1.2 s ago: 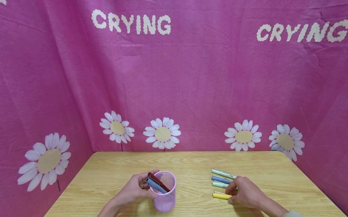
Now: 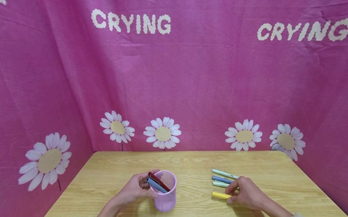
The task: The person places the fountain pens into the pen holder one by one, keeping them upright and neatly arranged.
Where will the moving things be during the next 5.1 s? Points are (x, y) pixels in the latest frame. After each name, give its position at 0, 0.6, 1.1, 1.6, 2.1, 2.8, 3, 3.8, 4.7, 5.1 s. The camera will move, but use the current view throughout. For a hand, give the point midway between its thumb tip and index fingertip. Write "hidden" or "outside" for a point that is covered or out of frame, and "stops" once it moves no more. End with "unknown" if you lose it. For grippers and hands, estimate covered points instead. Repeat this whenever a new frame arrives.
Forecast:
yellow fountain pen: (224, 196) (219, 193) (213, 190) (207, 187) (202, 185) (194, 179) (192, 178) (183, 170) (172, 163) (168, 164)
right hand: (226, 194) (220, 192) (214, 189) (207, 186) (201, 182) (193, 177) (191, 176) (183, 167) (173, 159) (168, 160)

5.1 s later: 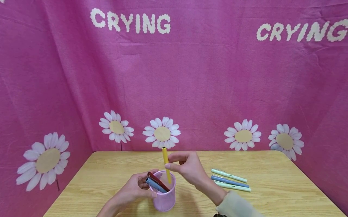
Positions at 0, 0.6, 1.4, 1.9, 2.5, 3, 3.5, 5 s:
yellow fountain pen: (167, 164) (166, 168) (167, 172) (167, 173) (160, 182) stops
right hand: (168, 160) (168, 165) (168, 169) (168, 170) (169, 169) (182, 172) (194, 175) (222, 184)

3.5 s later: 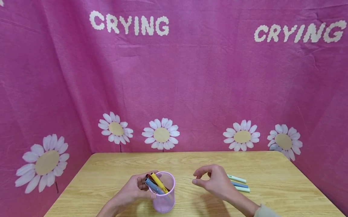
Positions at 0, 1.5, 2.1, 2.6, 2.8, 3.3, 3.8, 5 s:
mint green fountain pen: (240, 189) (240, 189) (223, 185) (222, 189) (224, 189) (225, 194) stops
right hand: (194, 175) (221, 184) (223, 184) (224, 187) (224, 187) (227, 190) stops

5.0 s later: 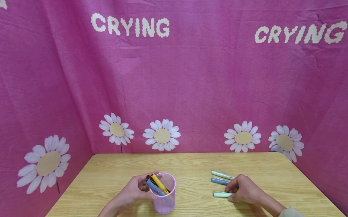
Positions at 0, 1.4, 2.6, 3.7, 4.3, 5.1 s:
mint green fountain pen: (225, 195) (220, 192) (212, 189) (201, 184) (193, 181) (183, 176)
right hand: (227, 193) (222, 190) (211, 187) (200, 181) (192, 178) (184, 173)

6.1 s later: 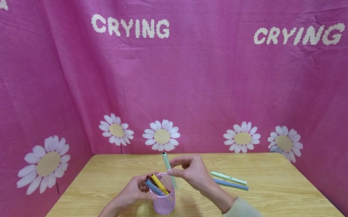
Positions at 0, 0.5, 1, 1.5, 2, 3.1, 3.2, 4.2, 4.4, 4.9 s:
mint green fountain pen: (170, 169) (165, 169) (164, 174) (164, 178) (164, 180) (164, 181) (163, 182) (158, 193) stops
right hand: (170, 165) (166, 166) (165, 169) (165, 174) (165, 177) (165, 181) (165, 182) (185, 179) (190, 180) (200, 182)

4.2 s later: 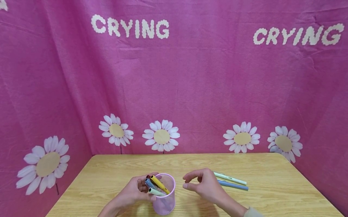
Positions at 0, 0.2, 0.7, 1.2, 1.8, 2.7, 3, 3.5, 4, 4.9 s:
blue fountain pen: (231, 185) (231, 185) (231, 185) (231, 185) (231, 185) (222, 182) (222, 186) (223, 188) (225, 190) (227, 193)
right hand: (184, 179) (190, 180) (200, 183) (210, 186) (219, 184) (223, 182) (223, 184) (225, 186) (226, 187) (227, 190)

